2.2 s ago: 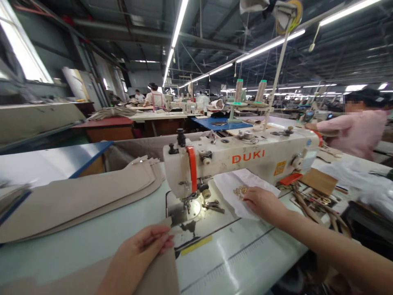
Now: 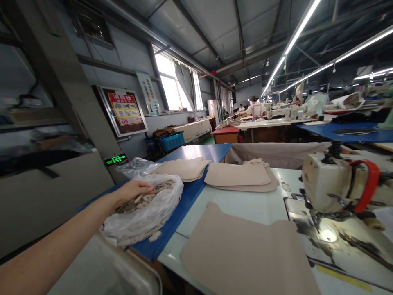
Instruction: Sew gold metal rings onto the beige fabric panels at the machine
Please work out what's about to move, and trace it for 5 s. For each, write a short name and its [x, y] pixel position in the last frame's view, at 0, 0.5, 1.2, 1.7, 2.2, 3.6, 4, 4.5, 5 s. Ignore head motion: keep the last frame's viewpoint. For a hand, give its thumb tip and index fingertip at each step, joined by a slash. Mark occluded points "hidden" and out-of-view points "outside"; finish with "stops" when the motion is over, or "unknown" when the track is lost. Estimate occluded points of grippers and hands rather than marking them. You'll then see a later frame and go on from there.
gold metal ring: hidden hidden outside [329, 232] [318, 233] [307, 240] [308, 235] [313, 233] [313, 233]
small beige fabric tab: hidden hidden [292, 225] [318, 233] [314, 234] [303, 241] [306, 235] [309, 233] [310, 233]
left hand: [156, 190]/[156, 192] [155, 182]/[154, 183] [297, 229]/[285, 222] [321, 235]/[312, 231] [316, 233]/[305, 228] [306, 247]/[300, 240] [313, 240]/[301, 231] [308, 234]/[306, 233] [312, 234]/[307, 233]

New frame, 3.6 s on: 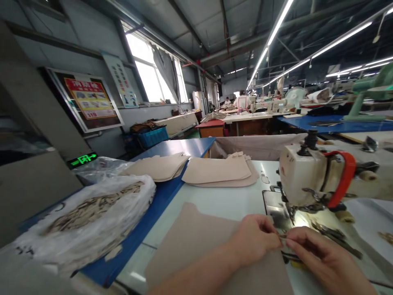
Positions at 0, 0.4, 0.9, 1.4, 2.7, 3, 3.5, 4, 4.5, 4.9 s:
beige fabric panel: [212, 250] [212, 250] [212, 250] [212, 250] [212, 250] [212, 250] [212, 250] [212, 250] [212, 250] [222, 239]
gold metal ring: [284, 240] [286, 235] [291, 233] [291, 233] [287, 229] hidden hidden hidden hidden hidden
small beige fabric tab: [281, 241] [283, 235] [286, 233] [287, 233] [285, 226] [290, 234] stops
left hand: [283, 248]/[277, 240] [290, 242]/[279, 232] [285, 234]/[284, 234] [289, 234]/[285, 234] [286, 233]/[288, 244] [285, 233]/[289, 242] [285, 233]/[289, 241] [285, 233]/[289, 241] [288, 232]/[290, 240] [289, 232]/[291, 240]
right hand: [291, 248]/[290, 251] [292, 236]/[294, 246] [294, 239]/[292, 236] [295, 237]/[290, 241] [288, 234]/[291, 241] [300, 245]/[296, 249] [301, 251]/[294, 247] [297, 264]/[299, 263] [295, 264]/[296, 265] [295, 259]/[296, 263]

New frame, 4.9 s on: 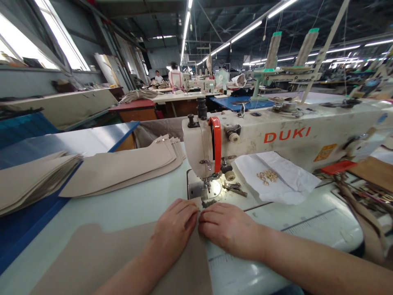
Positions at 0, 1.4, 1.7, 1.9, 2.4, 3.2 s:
beige fabric panel: [129, 257] [150, 230] [151, 226] [152, 226] [151, 232] [151, 225]
small beige fabric tab: [198, 213] [207, 190] [208, 187] [208, 186] [208, 191] [207, 191]
left hand: [197, 211]/[200, 217] [206, 190]/[210, 194] [205, 187]/[210, 191] [205, 187]/[210, 191] [204, 191]/[208, 191] [201, 195]/[207, 191]
right hand: [201, 234]/[204, 235] [213, 208]/[213, 206] [214, 204]/[213, 203] [214, 203]/[213, 202] [214, 210]/[214, 208] [214, 209]/[215, 209]

